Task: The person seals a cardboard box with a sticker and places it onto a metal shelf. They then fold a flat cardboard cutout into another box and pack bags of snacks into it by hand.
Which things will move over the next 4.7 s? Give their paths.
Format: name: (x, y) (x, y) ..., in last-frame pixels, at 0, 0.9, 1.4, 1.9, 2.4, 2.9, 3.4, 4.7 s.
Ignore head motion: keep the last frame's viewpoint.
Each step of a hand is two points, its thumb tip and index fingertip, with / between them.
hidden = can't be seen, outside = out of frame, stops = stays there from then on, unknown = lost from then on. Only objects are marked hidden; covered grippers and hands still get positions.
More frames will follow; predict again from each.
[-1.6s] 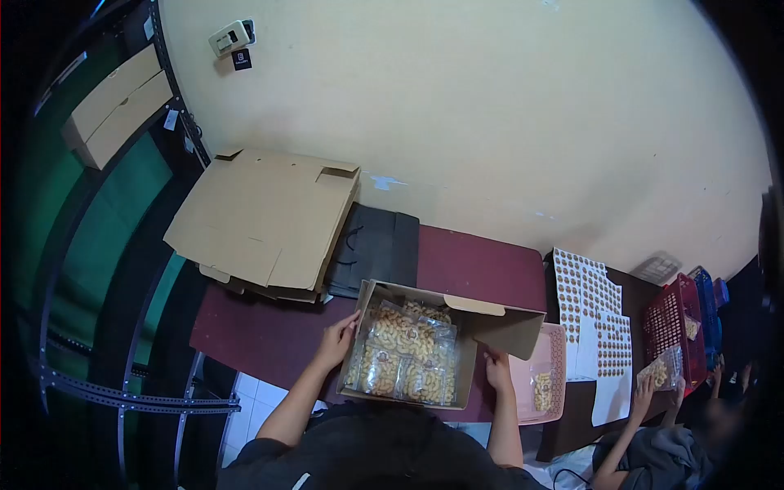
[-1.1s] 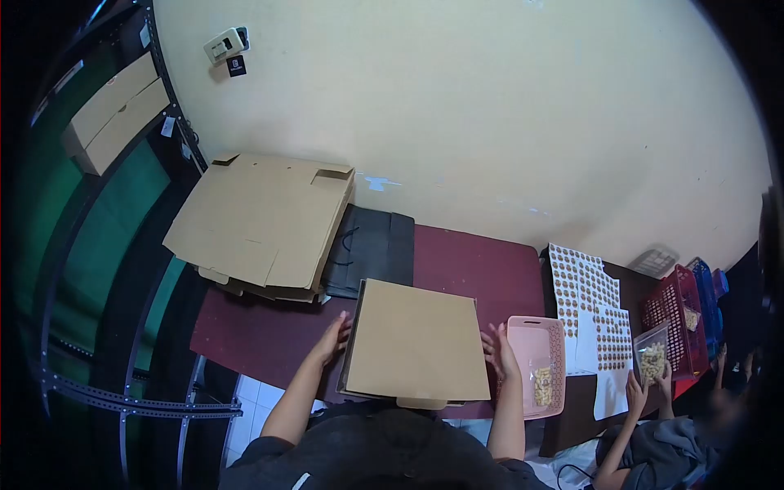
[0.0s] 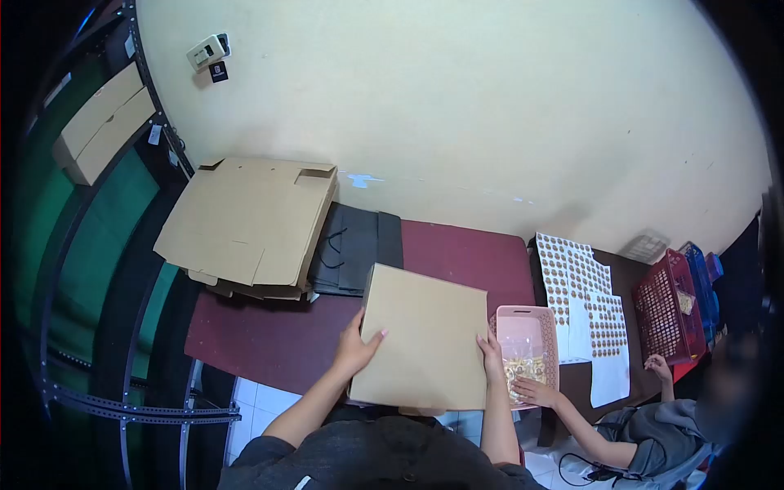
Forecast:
filled cardboard box: (424, 339) (413, 319) (414, 317) (413, 317) (413, 317) (412, 317) (413, 318) (420, 338)
left hand: (384, 332)/(362, 310) (352, 341)/(347, 329) (353, 337)/(347, 328) (353, 332)/(347, 328) (365, 335)/(360, 320) (363, 339)/(355, 317) (364, 341)/(347, 319) (379, 375)/(366, 350)
right hand: (477, 337)/(480, 320) (402, 380)/(401, 351) (403, 376)/(401, 352) (402, 375)/(400, 352) (402, 376)/(398, 353) (397, 375)/(394, 353) (457, 350)/(468, 342) (481, 372)/(487, 360)

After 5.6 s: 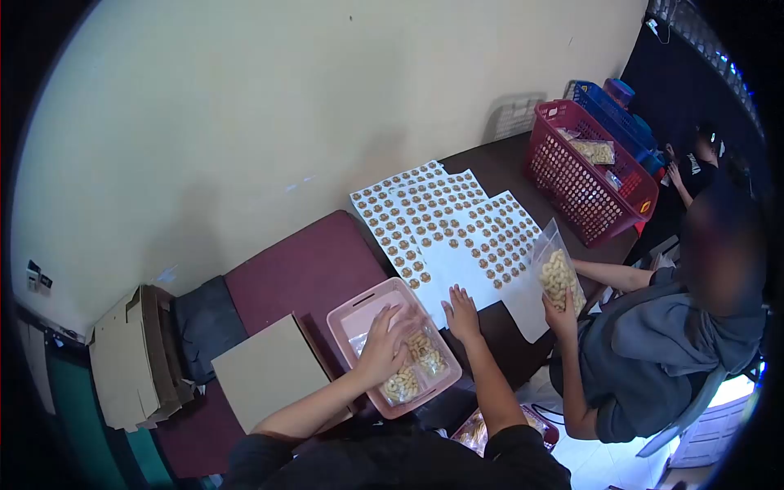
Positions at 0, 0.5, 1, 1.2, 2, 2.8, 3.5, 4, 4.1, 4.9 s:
round logo sticker: hidden hidden hidden hidden (392, 282) (315, 417) (297, 441) stops
left hand: (403, 344)/(411, 320) (448, 289)/(449, 276) (446, 287)/(447, 278) (446, 287)/(446, 277) (393, 290)/(399, 290) (295, 418)/(289, 394) (302, 430)/(292, 397) (302, 435)/(295, 401) unknown
right hand: (443, 304)/(452, 289) (462, 298)/(460, 294) (455, 268)/(453, 262) (453, 271)/(454, 262) (416, 306)/(414, 299) (331, 417)/(330, 416) (309, 441)/(313, 442) (311, 441)/(314, 442) (310, 442)/(313, 441) (316, 437)/(319, 443)

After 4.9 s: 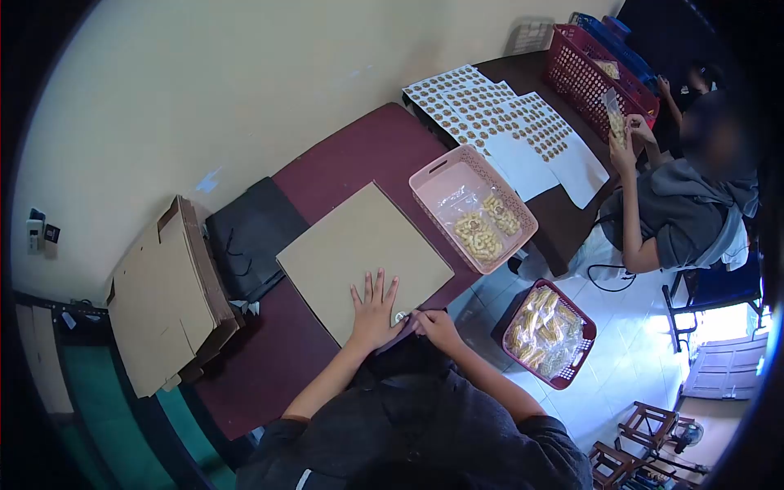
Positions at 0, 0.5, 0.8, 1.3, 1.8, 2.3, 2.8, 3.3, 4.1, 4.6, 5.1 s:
filled cardboard box: (364, 263) (364, 263) (364, 263) (365, 264) (367, 266) (324, 252) (248, 459) outside hidden hidden hidden
round logo sticker: (401, 317) (399, 316) (399, 317) (400, 318) (400, 314) (465, 375) outside outside hidden hidden hidden
left hand: (403, 321)/(395, 279) (404, 319)/(395, 279) (403, 321)/(395, 279) (405, 327)/(392, 284) (336, 320)/(311, 305) (415, 442)/(263, 424) outside outside unknown
right hand: (414, 314)/(415, 325) (400, 310)/(404, 327) (396, 315)/(405, 327) (440, 284)/(435, 300) (446, 270)/(446, 261) (538, 266)/(517, 214) (395, 405)/(347, 335) outside unknown

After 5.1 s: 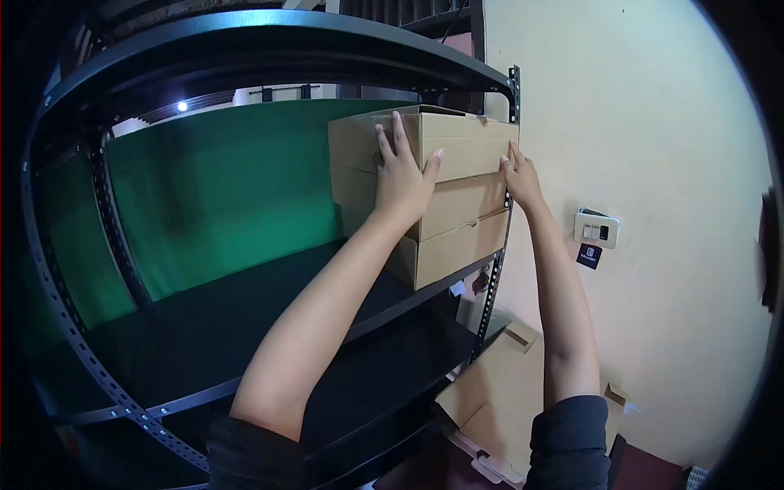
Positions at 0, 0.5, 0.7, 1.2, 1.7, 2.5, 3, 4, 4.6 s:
foldable cardboard box cutout: (512, 402) (512, 402) (512, 402) (512, 402) (512, 402) (512, 402) (535, 410) (537, 424) (587, 405)
left hand: (441, 154)/(391, 115) (440, 179)/(383, 154) (445, 206)/(385, 173) (443, 214)/(392, 179) (450, 184)/(413, 143) (459, 259)/(471, 228) (455, 411)/(444, 380) (445, 427)/(432, 398) (477, 459)/(515, 454)
right hand: (503, 158)/(512, 142) (507, 175)/(513, 170) (510, 187)/(513, 185) (509, 188)/(512, 183) (502, 173)/(502, 161) (530, 261)/(531, 237) (580, 456)/(609, 437) outside/(602, 485) unknown

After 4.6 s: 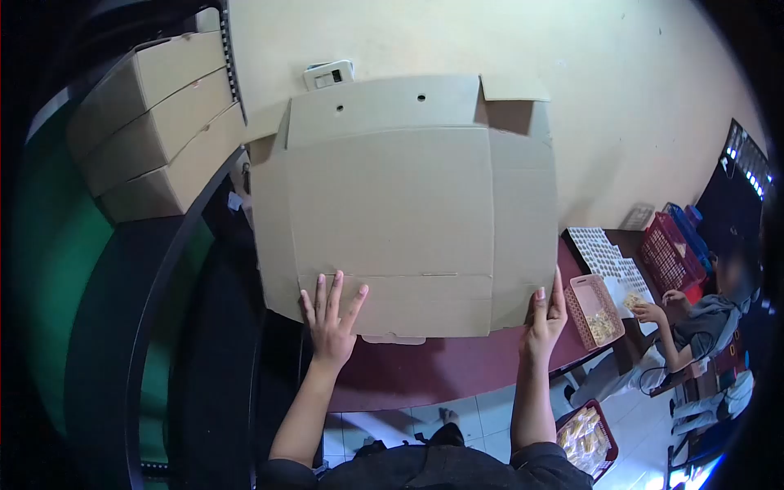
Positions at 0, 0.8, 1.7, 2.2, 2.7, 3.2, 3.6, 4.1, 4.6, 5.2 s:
foldable cardboard box cutout: (398, 211) (607, 226) (503, 304) (505, 302) (501, 309) (502, 310) (510, 303) (516, 285) (504, 284) (518, 281)
left hand: (343, 315)/(365, 286) (580, 286)/(599, 268) (503, 357)/(509, 330) (514, 349)/(517, 336) (519, 368)/(516, 363) (513, 372)/(511, 370) (514, 377)/(512, 374) (515, 375)/(512, 373) (456, 350)/(452, 329) (509, 318)/(508, 313)
right hand: (540, 290)/(553, 267) (674, 280)/(677, 270) (560, 323)/(562, 312) (550, 309)/(548, 301) (549, 312)/(558, 298) (556, 320)/(552, 318) (576, 284)/(570, 282) (576, 225)/(564, 219) (550, 285)/(547, 281) (571, 317)/(569, 317)

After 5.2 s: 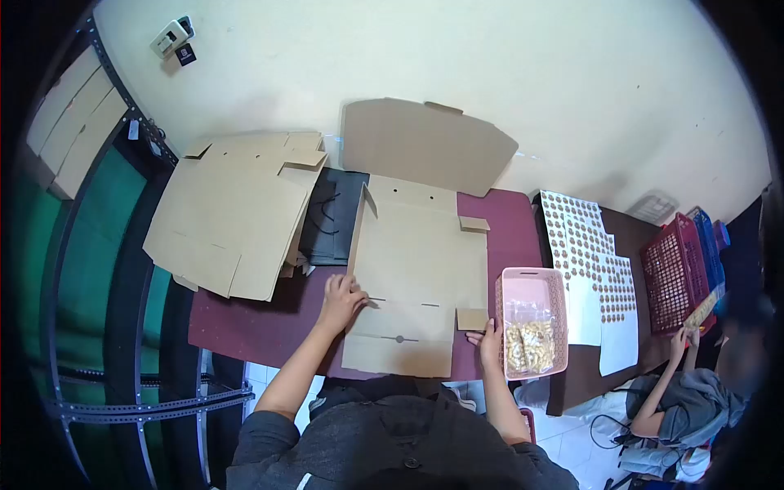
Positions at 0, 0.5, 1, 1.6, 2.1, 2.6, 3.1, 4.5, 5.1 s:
foldable cardboard box cutout: (414, 251) (416, 252) (402, 270) (404, 270) (404, 268) (395, 267) (396, 266) (397, 279) (427, 278)
left hand: (364, 302)/(366, 296) (357, 301)/(367, 292) (338, 351)/(352, 344) (334, 355)/(349, 345) (333, 355)/(352, 347) (349, 358)/(349, 324) (358, 349)/(357, 321) (334, 319)/(337, 316) (503, 374)/(518, 359)
right hand: (489, 321)/(493, 317) (455, 344)/(465, 333) (472, 349)/(463, 342) (480, 354)/(478, 355) (486, 349)/(477, 348) (446, 365)/(448, 363) (448, 340)/(466, 331) (448, 316)/(454, 309) (528, 358)/(554, 345)

